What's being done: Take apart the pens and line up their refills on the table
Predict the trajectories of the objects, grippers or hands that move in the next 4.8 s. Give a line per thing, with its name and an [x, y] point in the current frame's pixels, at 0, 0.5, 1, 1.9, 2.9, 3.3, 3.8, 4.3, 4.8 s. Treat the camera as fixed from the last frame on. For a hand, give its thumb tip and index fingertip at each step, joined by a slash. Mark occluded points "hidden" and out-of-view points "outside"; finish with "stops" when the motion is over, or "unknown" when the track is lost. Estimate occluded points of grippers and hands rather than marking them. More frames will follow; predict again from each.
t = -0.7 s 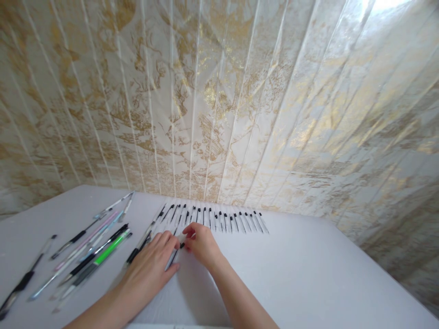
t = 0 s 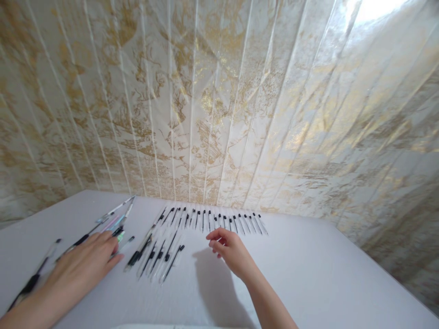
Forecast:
clear pen barrel: hidden [203, 240] [203, 238] [207, 235] [209, 236] [209, 235] [213, 234] [215, 235] [216, 236]
left hand: [118, 256]/[112, 263] [203, 219]/[205, 224] [194, 206]/[210, 213] [193, 210]/[201, 216] [191, 208]/[198, 213] [191, 208]/[198, 214] [192, 210]/[197, 216] [192, 212]/[198, 217] [198, 223]/[207, 226]
right hand: [213, 244]/[208, 242] [207, 228]/[197, 245] [210, 240]/[208, 261] [216, 234]/[212, 262] [219, 232]/[217, 252] [215, 237]/[217, 250] [221, 240]/[224, 247] [219, 241]/[225, 248] [227, 244]/[223, 247]

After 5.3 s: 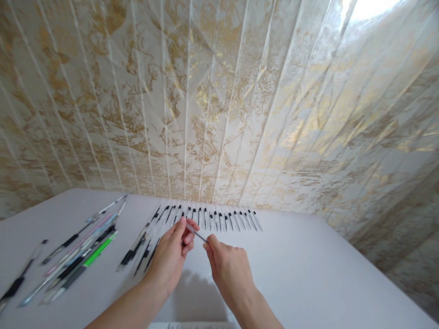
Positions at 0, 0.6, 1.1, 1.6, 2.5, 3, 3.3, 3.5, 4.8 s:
clear pen barrel: [202, 238] [198, 242] [211, 265] [192, 277] [186, 297] [187, 299] [189, 301] [187, 302] [179, 259]
left hand: [191, 218]/[195, 226] [184, 217]/[189, 219] [198, 231]/[207, 237] [165, 234]/[174, 247] [170, 260]/[174, 278] [171, 263]/[175, 276] [169, 263]/[172, 276] [171, 268]/[175, 279] [128, 226]/[126, 225]
right hand: [207, 245]/[209, 255] [210, 231]/[209, 246] [206, 267]/[214, 286] [183, 284]/[191, 302] [185, 283]/outside [180, 284]/outside unknown

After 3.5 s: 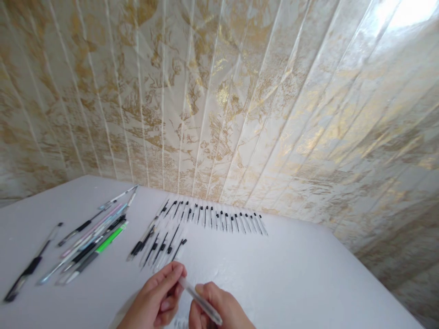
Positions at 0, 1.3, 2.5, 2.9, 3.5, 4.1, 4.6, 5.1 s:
clear pen barrel: [200, 300] [187, 256] hidden [190, 239] [194, 241] [193, 243] [179, 260] [179, 260]
left hand: [183, 264]/[184, 275] [141, 218]/[140, 217] [190, 234]/[200, 233] [178, 265]/[192, 270] [179, 257]/[190, 257] [184, 254]/[192, 250] [108, 232]/[104, 242] unknown
right hand: [194, 282]/[194, 328] [194, 255]/[191, 257] [208, 242]/[202, 234] [202, 236]/[194, 232] [203, 244]/[196, 237] [199, 246]/[194, 238] [206, 240]/[201, 236] [222, 240]/[218, 237]

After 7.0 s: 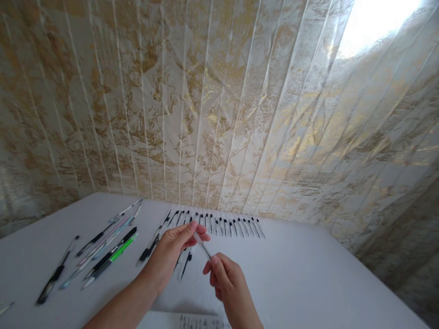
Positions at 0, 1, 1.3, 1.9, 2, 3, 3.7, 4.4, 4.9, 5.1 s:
clear pen barrel: [205, 250] [208, 256] [208, 256] [209, 250] [211, 249] [214, 236] [196, 248] [207, 250] [198, 251] [198, 251]
black pen refill: hidden hidden hidden hidden hidden [130, 223] [168, 275] [201, 270] hidden hidden
left hand: [197, 221]/[206, 232] [193, 220]/[201, 226] [195, 219]/[202, 224] [189, 220]/[195, 224] [186, 222]/[192, 223] [136, 189]/[128, 210] [190, 234]/[182, 252] [203, 249]/[204, 239] [192, 253]/[198, 240] [193, 252]/[199, 239]
right hand: [211, 255]/[208, 275] [218, 247]/[208, 274] [216, 250]/[208, 272] [216, 257]/[220, 260] [220, 257]/[220, 255] [225, 251]/[222, 255] [203, 252]/[201, 256] [218, 251]/[212, 241] [207, 252]/[201, 242] [205, 251]/[200, 242]

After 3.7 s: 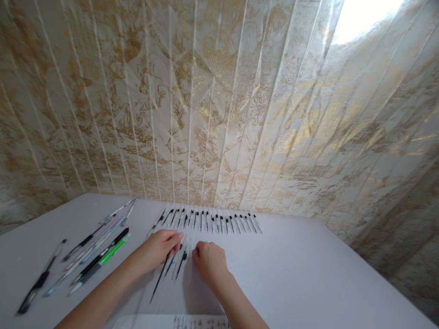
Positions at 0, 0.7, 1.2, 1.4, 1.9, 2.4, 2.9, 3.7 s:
clear pen barrel: [191, 247] [202, 248] [193, 250] [193, 250] [199, 247] [186, 260] stops
black pen refill: [160, 277] [196, 268] hidden hidden hidden [189, 261] stops
left hand: [183, 233]/[176, 251] [198, 248]/[200, 237] [186, 252]/[193, 238] [188, 251]/[194, 237] [194, 248]/[206, 244] [179, 266]/[184, 263] [185, 269]/[187, 259] [181, 269]/[186, 263]
right hand: [198, 250]/[197, 255] [213, 249]/[208, 239] [202, 250]/[196, 240] [200, 249]/[195, 240] [208, 249]/[200, 242] [203, 257]/[197, 249] [201, 253]/[196, 253] [203, 251]/[198, 246]

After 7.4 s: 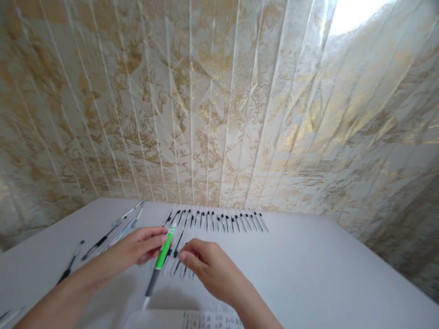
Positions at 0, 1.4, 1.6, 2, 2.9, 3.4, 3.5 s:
green pen with gray grip: [160, 261] [189, 245] [190, 247] [192, 248] [174, 239] [183, 237] [188, 242]
gray pen grip section: hidden hidden hidden hidden [214, 255] [224, 248] [220, 251]
left hand: [171, 238]/[166, 244] [191, 236]/[196, 238] [192, 238]/[199, 240] [191, 239]/[199, 240] [183, 234]/[182, 233] [194, 234]/[193, 232] [198, 237]/[199, 237]
right hand: [180, 254]/[180, 266] [206, 254]/[211, 269] [210, 249]/[210, 272] [204, 256]/[210, 264] [220, 263]/[216, 264] [221, 255]/[224, 263] [217, 253]/[220, 263]

